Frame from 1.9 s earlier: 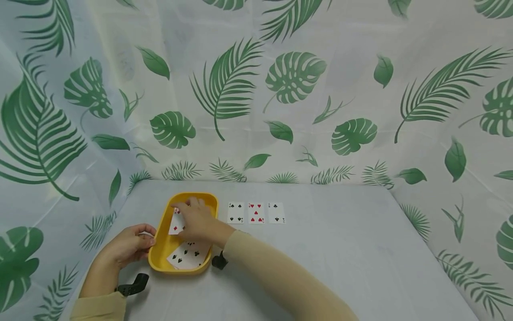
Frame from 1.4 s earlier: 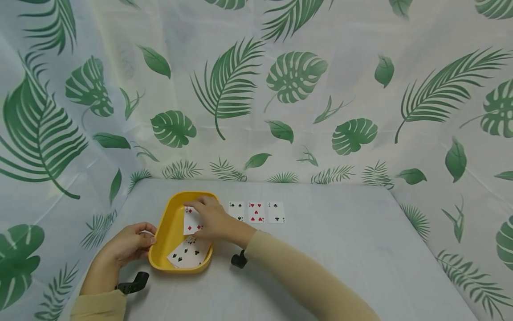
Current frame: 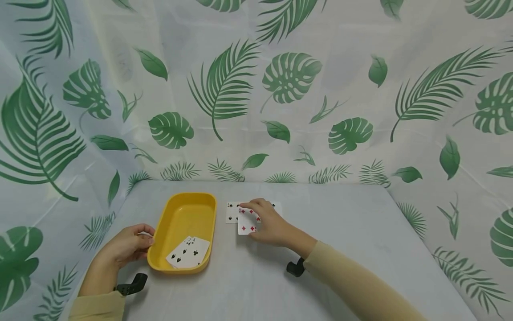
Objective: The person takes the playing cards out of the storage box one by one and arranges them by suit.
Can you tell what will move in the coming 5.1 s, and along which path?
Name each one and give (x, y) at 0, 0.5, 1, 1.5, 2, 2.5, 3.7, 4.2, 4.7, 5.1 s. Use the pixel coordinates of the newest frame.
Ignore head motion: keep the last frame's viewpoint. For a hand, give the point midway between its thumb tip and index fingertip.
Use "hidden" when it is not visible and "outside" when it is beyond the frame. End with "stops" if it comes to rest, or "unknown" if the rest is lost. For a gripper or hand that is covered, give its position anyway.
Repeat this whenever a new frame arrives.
four of diamonds card: (247, 221) (269, 220) (289, 218) (295, 213) stops
right hand: (253, 219) (275, 218) (294, 215) (303, 209) (302, 210) (296, 209) (230, 225) (200, 235) (188, 245) (191, 249)

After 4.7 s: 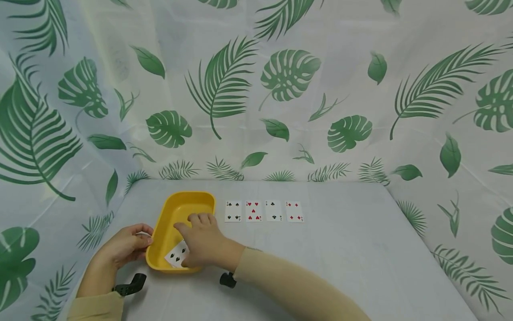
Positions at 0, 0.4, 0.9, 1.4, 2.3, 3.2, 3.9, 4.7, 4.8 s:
ace of clubs card: (192, 253) (190, 255) (187, 256) (183, 253) (183, 249) (196, 234) (236, 233) (271, 239) (273, 239)
right hand: (187, 244) (190, 248) (196, 246) (193, 246) (187, 245) (201, 234) (241, 232) (277, 238) (279, 239)

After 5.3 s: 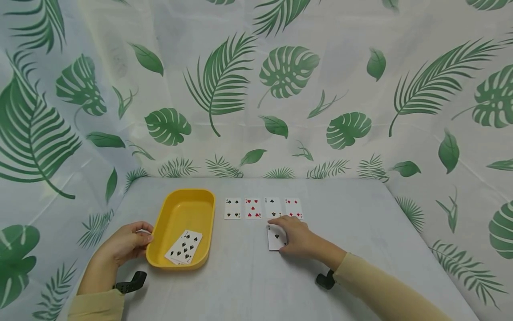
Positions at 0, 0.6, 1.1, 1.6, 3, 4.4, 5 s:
right hand: (283, 235) (282, 232) (262, 229) (227, 229) (182, 244) stops

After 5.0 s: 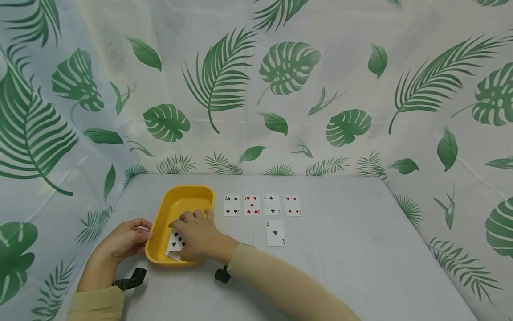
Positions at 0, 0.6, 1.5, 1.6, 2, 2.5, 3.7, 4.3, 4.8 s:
eight of spades card: (178, 241) (181, 239) (211, 228) (216, 227) (231, 227) (231, 234) stops
right hand: (183, 240) (183, 240) (217, 228) (222, 227) (237, 226) (238, 233) (234, 227) (206, 227) (184, 233)

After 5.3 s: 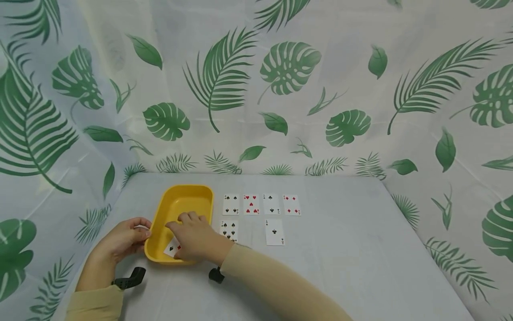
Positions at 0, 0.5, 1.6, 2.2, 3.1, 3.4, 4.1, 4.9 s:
nine of diamonds card: (178, 245) (178, 246) (176, 241) (181, 237) (209, 231) (223, 231) (259, 235) (293, 234)
right hand: (179, 241) (185, 243) (176, 240) (181, 237) (212, 231) (225, 231) (263, 233) (298, 232)

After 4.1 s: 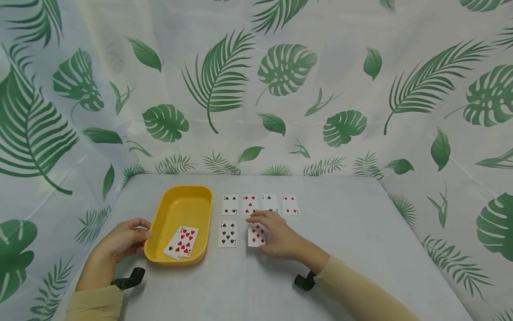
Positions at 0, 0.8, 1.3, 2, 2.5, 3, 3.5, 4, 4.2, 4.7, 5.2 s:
nine of diamonds card: (257, 235) (291, 234) (295, 232) stops
right hand: (262, 233) (297, 232) (301, 231) (299, 228) (280, 226) (255, 226) (223, 231) (198, 231) (190, 231) (180, 233) (182, 239)

